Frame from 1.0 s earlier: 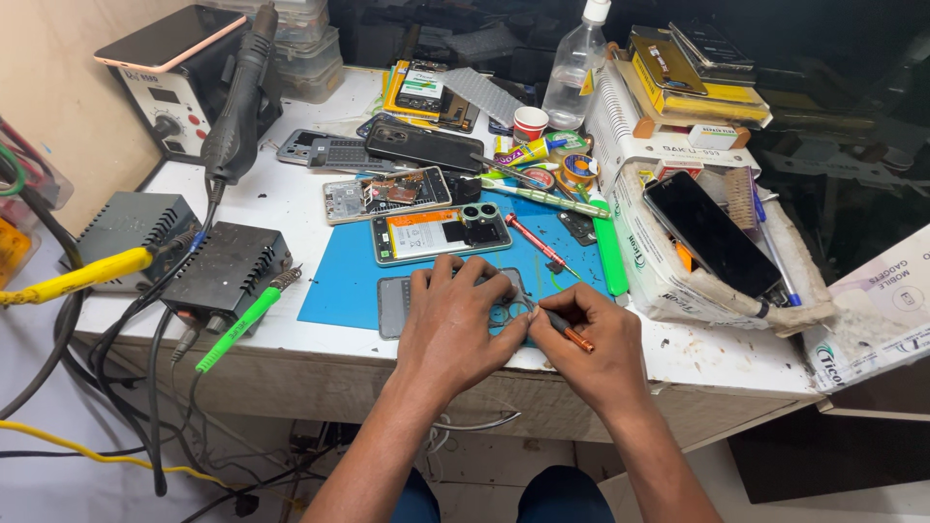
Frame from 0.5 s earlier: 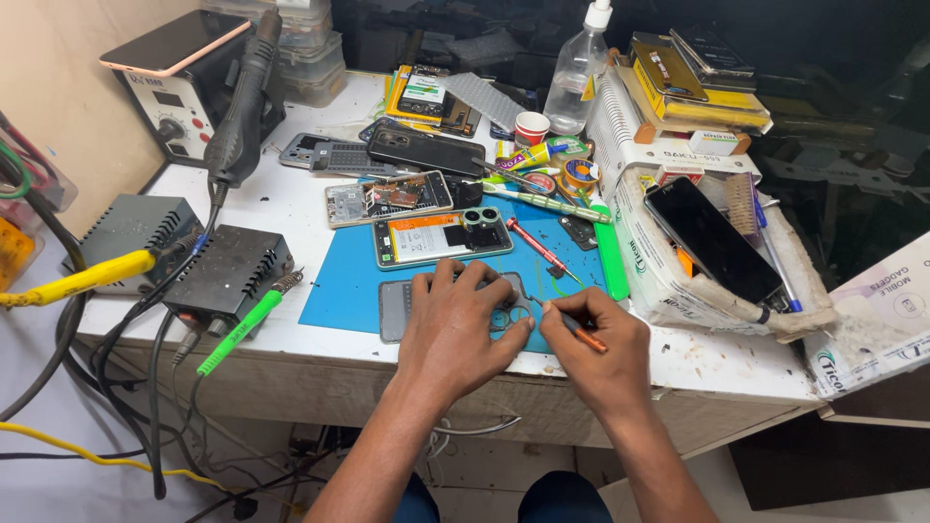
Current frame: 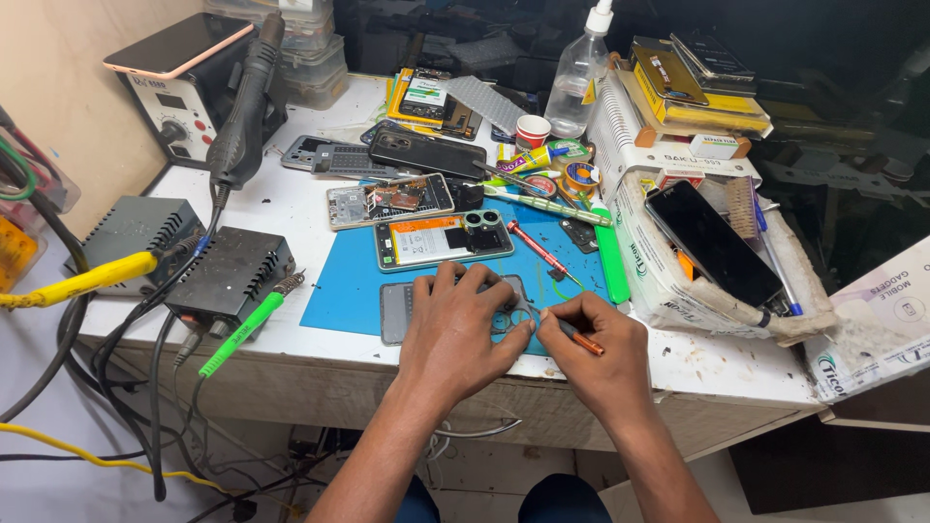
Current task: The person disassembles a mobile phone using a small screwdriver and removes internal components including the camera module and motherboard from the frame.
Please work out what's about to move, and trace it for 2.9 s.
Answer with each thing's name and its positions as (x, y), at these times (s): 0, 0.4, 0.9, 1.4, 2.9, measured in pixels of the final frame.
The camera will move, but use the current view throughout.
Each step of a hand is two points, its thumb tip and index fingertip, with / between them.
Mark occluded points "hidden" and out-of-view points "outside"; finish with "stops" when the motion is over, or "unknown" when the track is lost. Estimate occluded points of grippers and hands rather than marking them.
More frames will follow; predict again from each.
small copper-orange precision tool: (568, 330) (567, 325) (577, 322) (566, 328) (580, 307)
right hand: (546, 317)/(554, 322) (544, 315)/(552, 319) (549, 307)/(554, 309) (543, 315)/(550, 319) (549, 303)/(541, 286)

